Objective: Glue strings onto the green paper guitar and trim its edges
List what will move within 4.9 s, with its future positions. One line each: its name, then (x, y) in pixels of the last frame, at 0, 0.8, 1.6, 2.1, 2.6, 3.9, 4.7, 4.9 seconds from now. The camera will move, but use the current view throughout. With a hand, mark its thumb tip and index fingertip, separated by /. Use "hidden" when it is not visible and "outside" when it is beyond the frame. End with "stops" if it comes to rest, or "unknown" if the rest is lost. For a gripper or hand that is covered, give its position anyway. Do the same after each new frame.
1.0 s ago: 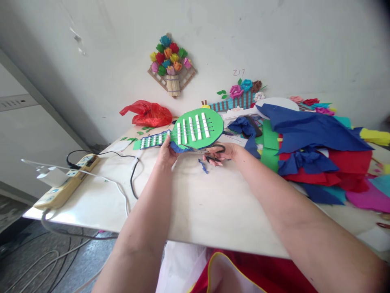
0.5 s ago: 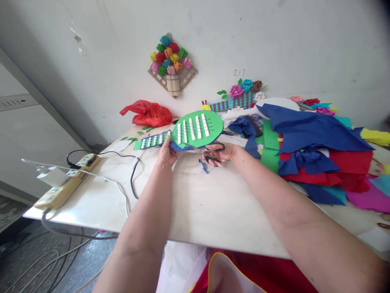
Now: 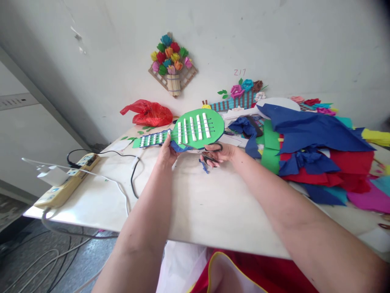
right hand: (204, 147)/(202, 161) (201, 153)/(198, 160) (202, 154)/(197, 159) (199, 156)/(197, 159) (199, 156)/(197, 159) stops

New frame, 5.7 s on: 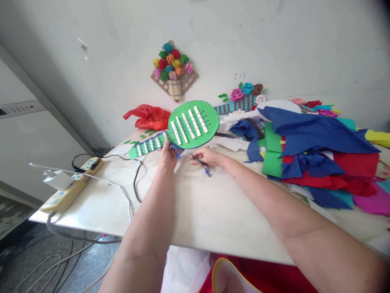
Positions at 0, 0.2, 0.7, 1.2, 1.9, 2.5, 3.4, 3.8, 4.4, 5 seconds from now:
black-handled scissors: (195, 158) (197, 159) (212, 158) (213, 152) (203, 154) (201, 154) (201, 154) (200, 154) stops
right hand: (189, 164)/(191, 163) (192, 165)/(195, 165) (208, 164)/(213, 164) (210, 155)/(209, 159) (200, 157)/(199, 161) (198, 154)/(196, 160) (199, 156)/(197, 159) (196, 156)/(196, 161) (194, 160)/(197, 162) (195, 163)/(196, 161)

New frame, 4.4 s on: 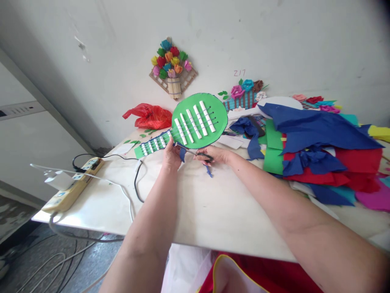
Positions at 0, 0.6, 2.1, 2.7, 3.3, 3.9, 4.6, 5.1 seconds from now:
right hand: (194, 159)/(197, 161) (195, 161)/(197, 160) (198, 154)/(198, 158) stops

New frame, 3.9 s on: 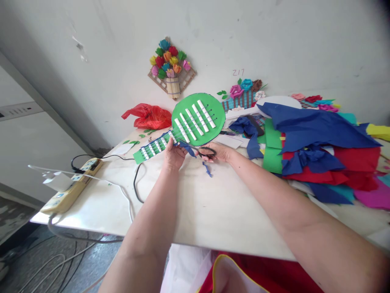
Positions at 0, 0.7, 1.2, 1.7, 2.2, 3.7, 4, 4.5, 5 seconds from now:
left hand: (171, 136)/(180, 135) (170, 136)/(179, 135) (170, 137)/(181, 135) (158, 139)/(180, 134) stops

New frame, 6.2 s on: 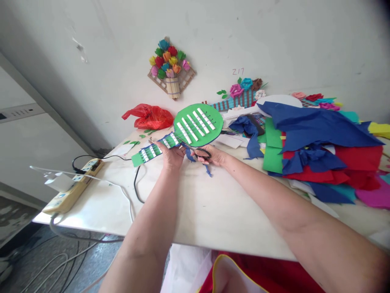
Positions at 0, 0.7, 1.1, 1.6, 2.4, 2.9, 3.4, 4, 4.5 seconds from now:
black-handled scissors: (196, 151) (196, 151) (196, 151) (197, 151) (197, 151) (193, 153) (200, 153) (209, 154) (217, 151)
left hand: (155, 142)/(178, 132) (157, 141)/(179, 132) (156, 141)/(178, 132) (156, 139)/(174, 131) (159, 140)/(178, 132) (157, 141)/(178, 133) (152, 143)/(170, 133) (154, 141)/(173, 132) (157, 140)/(178, 132)
right hand: (194, 152)/(192, 156) (195, 150)/(193, 157) (194, 151)/(192, 156) (195, 150)/(193, 156) (194, 150)/(192, 156) (189, 153)/(193, 158) (197, 158)/(199, 161) (208, 156)/(211, 154) (190, 146)/(188, 148)

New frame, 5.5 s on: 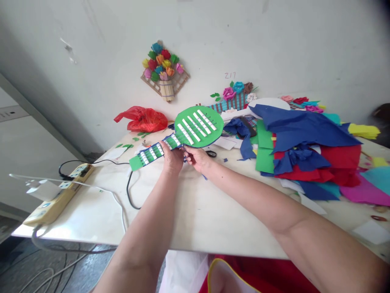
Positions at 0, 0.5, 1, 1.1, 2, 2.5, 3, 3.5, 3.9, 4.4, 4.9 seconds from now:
green paper guitar: (190, 131) (191, 131) (193, 131) (193, 131) (183, 131) (182, 132) (183, 133) (191, 133) (193, 131) (216, 115) (205, 128)
left hand: (159, 144)/(184, 143) (160, 144)/(187, 140) (162, 143)/(189, 142) (163, 143)/(188, 145) (150, 144)/(170, 135) (150, 145)/(169, 136) (150, 145)/(170, 135) (158, 143)/(177, 136) (162, 142)/(180, 133) (191, 143)/(201, 143) (175, 137)/(178, 142)
right hand: (182, 145)/(185, 150) (184, 144)/(187, 149) (187, 144)/(190, 148) (187, 146)/(190, 148) (197, 148)/(196, 149) (210, 147)/(211, 147) (204, 151)/(200, 150) (196, 149)/(198, 149) (201, 145)/(202, 149) (217, 136)/(218, 139) (217, 140)/(219, 143)

